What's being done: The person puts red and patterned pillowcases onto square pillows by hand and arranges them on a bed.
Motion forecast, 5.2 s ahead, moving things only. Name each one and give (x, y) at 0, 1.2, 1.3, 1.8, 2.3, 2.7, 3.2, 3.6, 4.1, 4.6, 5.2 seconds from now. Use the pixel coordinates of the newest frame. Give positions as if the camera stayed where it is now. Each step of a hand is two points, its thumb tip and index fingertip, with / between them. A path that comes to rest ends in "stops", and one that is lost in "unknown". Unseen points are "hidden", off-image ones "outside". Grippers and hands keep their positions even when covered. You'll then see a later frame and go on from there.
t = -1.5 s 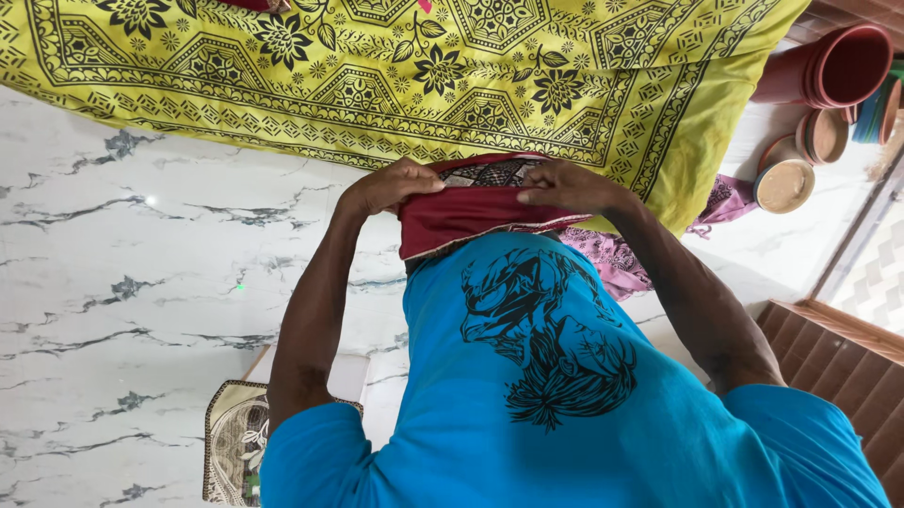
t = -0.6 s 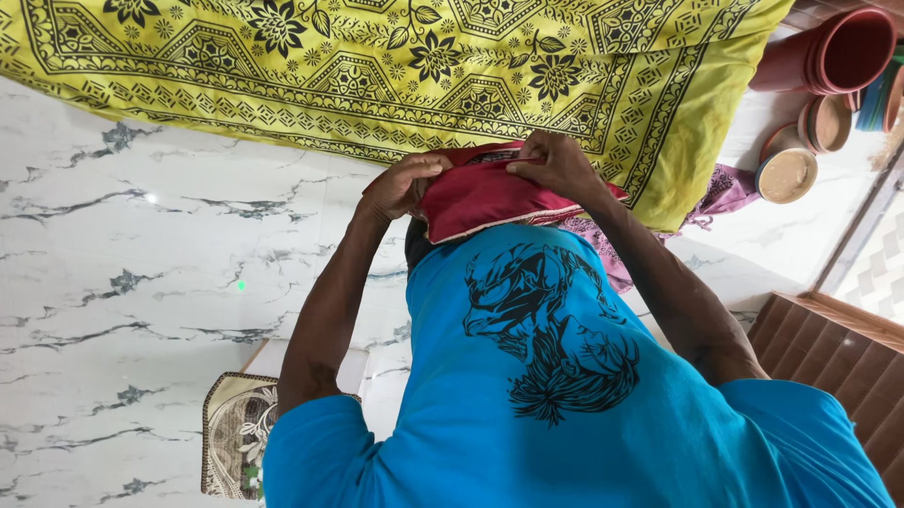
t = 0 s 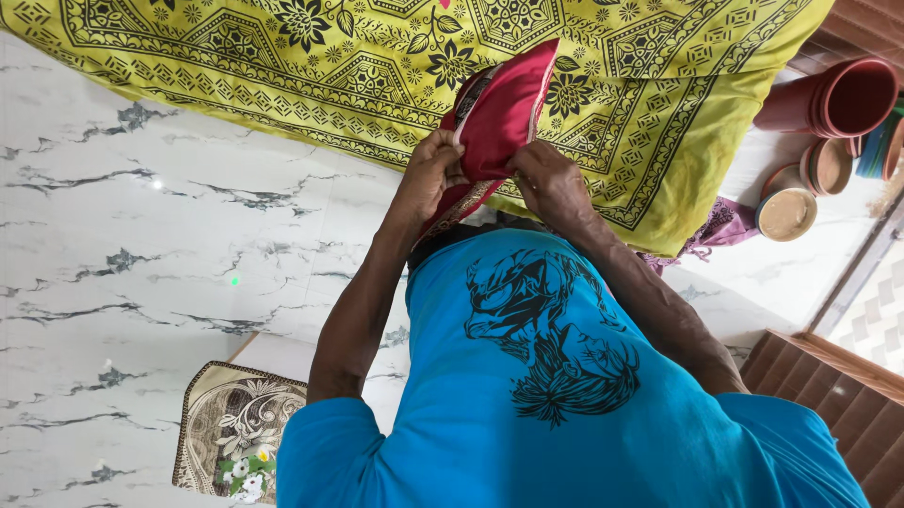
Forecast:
square pillow in red floral pillowcase: (492, 130) (511, 212) (513, 216) (540, 228) (563, 233) (578, 230) (579, 205) (660, 88) (552, 189) (533, 209) (468, 191)
left hand: (461, 145)/(458, 145) (520, 193)/(511, 184) (516, 200)/(511, 199) (544, 219)/(533, 213) (567, 223)/(559, 218) (584, 280)/(585, 221) (499, 161)/(498, 184) (488, 69)/(481, 64) (486, 211)/(478, 227) (455, 231)/(455, 228) (371, 238)/(385, 244)
right hand: (515, 176)/(516, 168) (540, 182)/(541, 191) (536, 187)/(537, 193) (592, 206)/(583, 198) (619, 220)/(615, 208) (638, 261)/(638, 224) (654, 199)/(652, 191) (802, 115)/(822, 95) (625, 217)/(619, 214) (611, 237)/(603, 217) (530, 240)/(516, 208)

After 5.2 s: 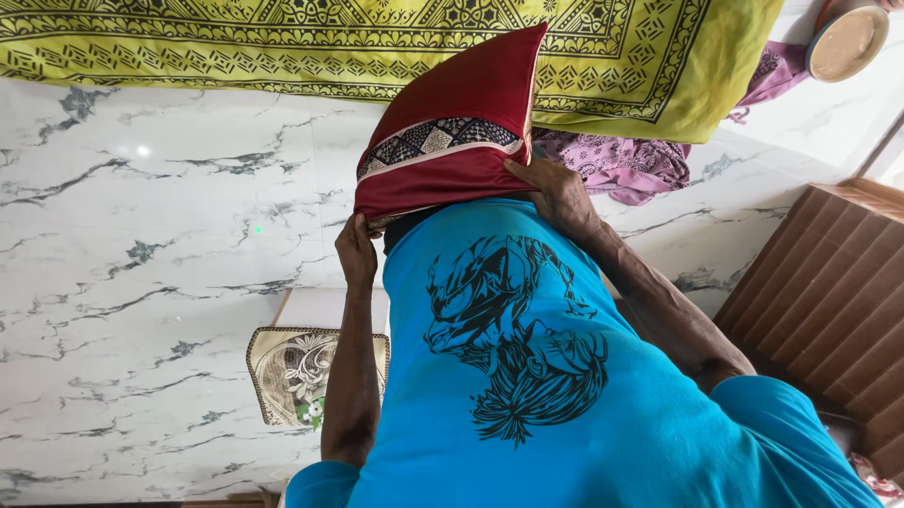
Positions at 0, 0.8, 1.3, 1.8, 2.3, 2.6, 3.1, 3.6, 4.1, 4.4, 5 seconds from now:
square pillow in red floral pillowcase: (452, 141) (457, 134) (432, 60) outside outside outside outside outside outside outside outside
left hand: (359, 214)/(376, 213) (359, 202)/(376, 201) (329, 58)/(337, 71) outside (400, 12)/outside (406, 41)/(383, 11) (396, 16)/outside outside outside outside outside
right hand: (532, 192)/(511, 162) (530, 167)/(522, 136) (545, 69)/(537, 54) outside outside outside outside outside outside outside outside

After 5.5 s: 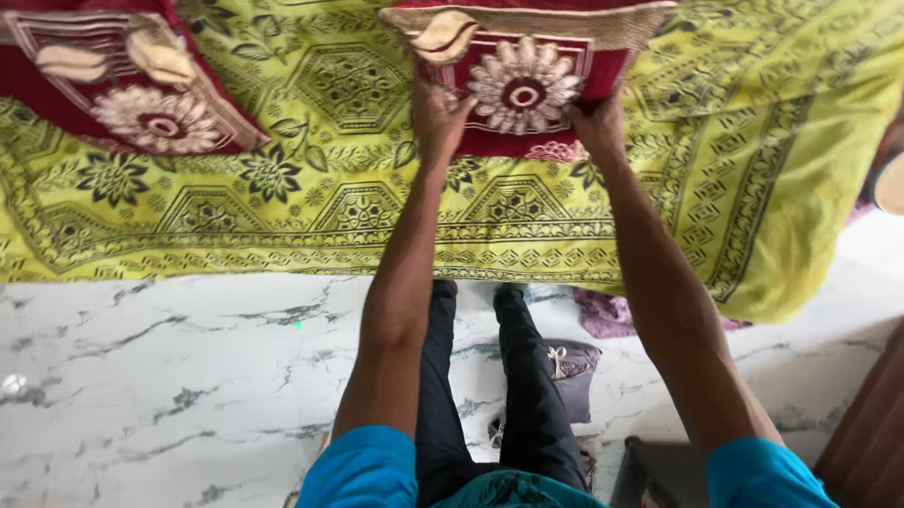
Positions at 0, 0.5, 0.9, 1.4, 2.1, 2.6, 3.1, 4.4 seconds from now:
square pillow in red floral pillowcase: (523, 82) (510, 112) stops
left hand: (479, 91)/(426, 46) (467, 177)/(415, 143) (401, 360)/(381, 344) (392, 361)/(383, 339) (382, 424)/(371, 411) (363, 433)/(354, 415) (473, 405)/(468, 386) (602, 346)/(611, 332)
right hand: (566, 107)/(599, 74) (535, 220)/(563, 193) (468, 403)/(474, 389) (510, 422)/(515, 406) outside outside outside (512, 488)/(504, 497)

